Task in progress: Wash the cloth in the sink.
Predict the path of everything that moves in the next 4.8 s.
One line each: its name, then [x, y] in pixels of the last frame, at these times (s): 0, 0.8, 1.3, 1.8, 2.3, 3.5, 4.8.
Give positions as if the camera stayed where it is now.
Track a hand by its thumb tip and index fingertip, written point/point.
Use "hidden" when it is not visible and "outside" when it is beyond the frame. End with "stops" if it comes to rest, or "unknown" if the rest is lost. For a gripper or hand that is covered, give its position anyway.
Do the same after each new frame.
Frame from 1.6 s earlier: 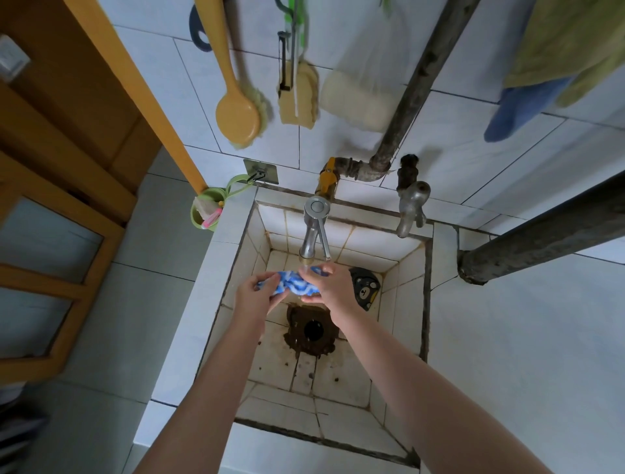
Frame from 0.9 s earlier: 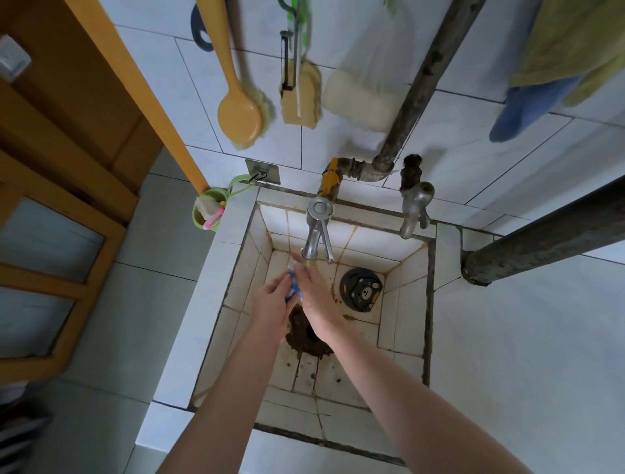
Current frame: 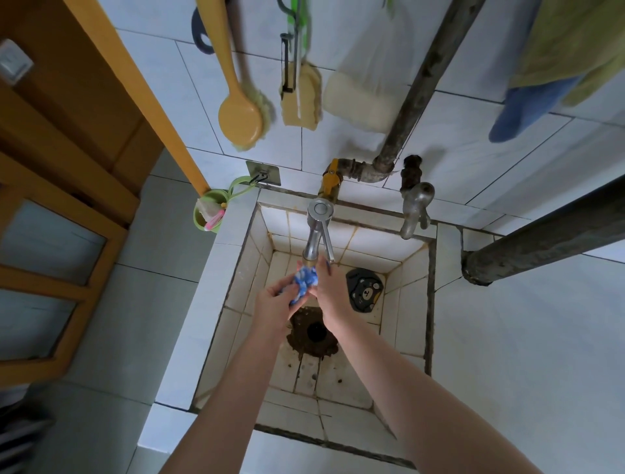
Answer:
left hand: [297, 287]/[299, 274] [299, 285]/[300, 269] [297, 282]/[300, 269] [294, 283]/[292, 272] [284, 268]/[298, 270] [303, 275]/[304, 270] [298, 279]/[297, 270]
right hand: [314, 256]/[304, 266] [299, 263]/[297, 251] [296, 268]/[291, 267] [317, 261]/[320, 252] [312, 275]/[309, 268] [323, 257]/[311, 258] [298, 271]/[293, 269]

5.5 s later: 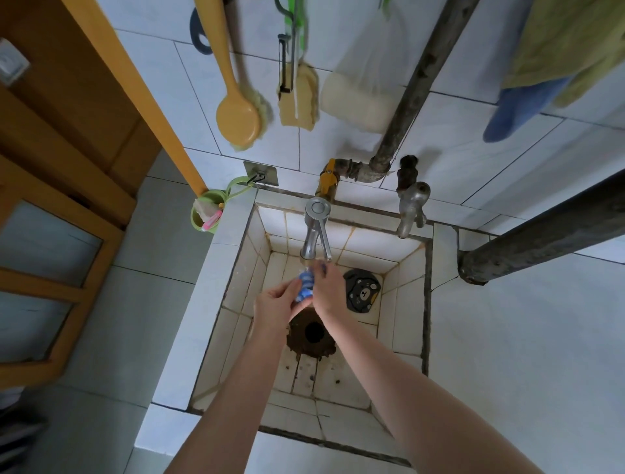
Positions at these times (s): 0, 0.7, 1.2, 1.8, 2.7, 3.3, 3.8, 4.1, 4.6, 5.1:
blue and white cloth: [306, 285] [306, 284] [302, 279] [296, 284] [306, 281] [305, 287] [317, 309] [311, 308] [311, 306] [323, 299]
left hand: [299, 283]/[301, 279] [302, 283]/[300, 272] [296, 279]/[301, 269] [288, 277]/[291, 269] [299, 275]/[303, 267] [300, 282]/[302, 270] [329, 317]/[331, 297] [330, 300]/[332, 291] [339, 295]/[330, 311] [349, 275]/[328, 314]
right hand: [313, 259]/[305, 268] [302, 264]/[295, 265] [307, 264]/[298, 264] [346, 262]/[334, 258] [353, 266]/[328, 255] [359, 280]/[342, 266] [330, 314]/[327, 306] [331, 313]/[334, 308] [368, 321]/[362, 315] [375, 329]/[368, 325]

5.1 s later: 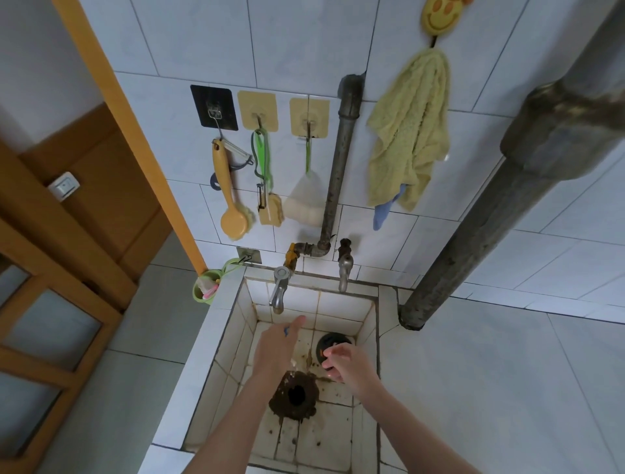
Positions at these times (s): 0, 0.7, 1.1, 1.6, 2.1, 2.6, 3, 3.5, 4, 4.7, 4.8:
blue and white cloth: [286, 332] [282, 330] [284, 333] [282, 326] [283, 327] [279, 324] [280, 322] [287, 335] [294, 347] [312, 341] [313, 342]
left hand: [303, 315]/[290, 343] [303, 313]/[297, 336] [299, 314]/[288, 344] [303, 313]/[292, 335] [296, 325]/[286, 320] [290, 321]/[289, 311] [310, 322]/[295, 317] [293, 308]/[287, 335] [298, 317]/[298, 327] [312, 333]/[304, 327] [309, 335]/[306, 331]
right hand: [327, 358]/[322, 355] [335, 359]/[329, 358] [331, 356]/[327, 355] [328, 354]/[324, 351] [325, 356]/[320, 353] [325, 356]/[322, 353] [328, 357]/[324, 355] [328, 357]/[324, 356] [302, 349]/[301, 336] [319, 339]/[314, 326] [320, 337]/[313, 328]

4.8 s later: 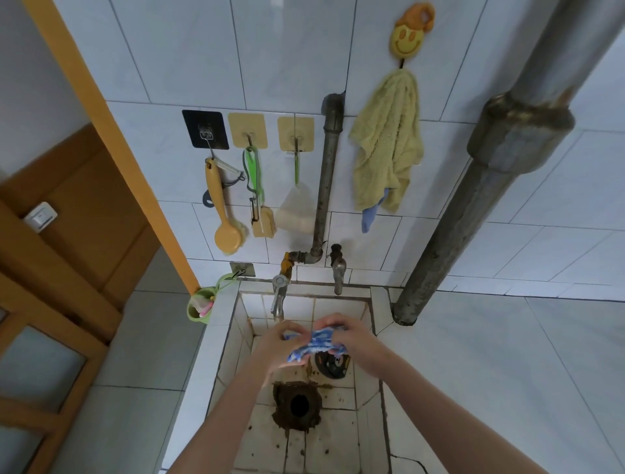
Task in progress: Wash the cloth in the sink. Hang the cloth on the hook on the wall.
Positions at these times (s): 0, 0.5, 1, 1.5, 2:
blue and white cloth: [317, 343] [368, 318] [605, 266] outside outside
left hand: [312, 337]/[309, 334] [375, 321]/[367, 319] [613, 267]/[577, 260] outside outside
right hand: [324, 337]/[315, 330] [379, 316]/[388, 312] [607, 254]/[623, 256] outside outside

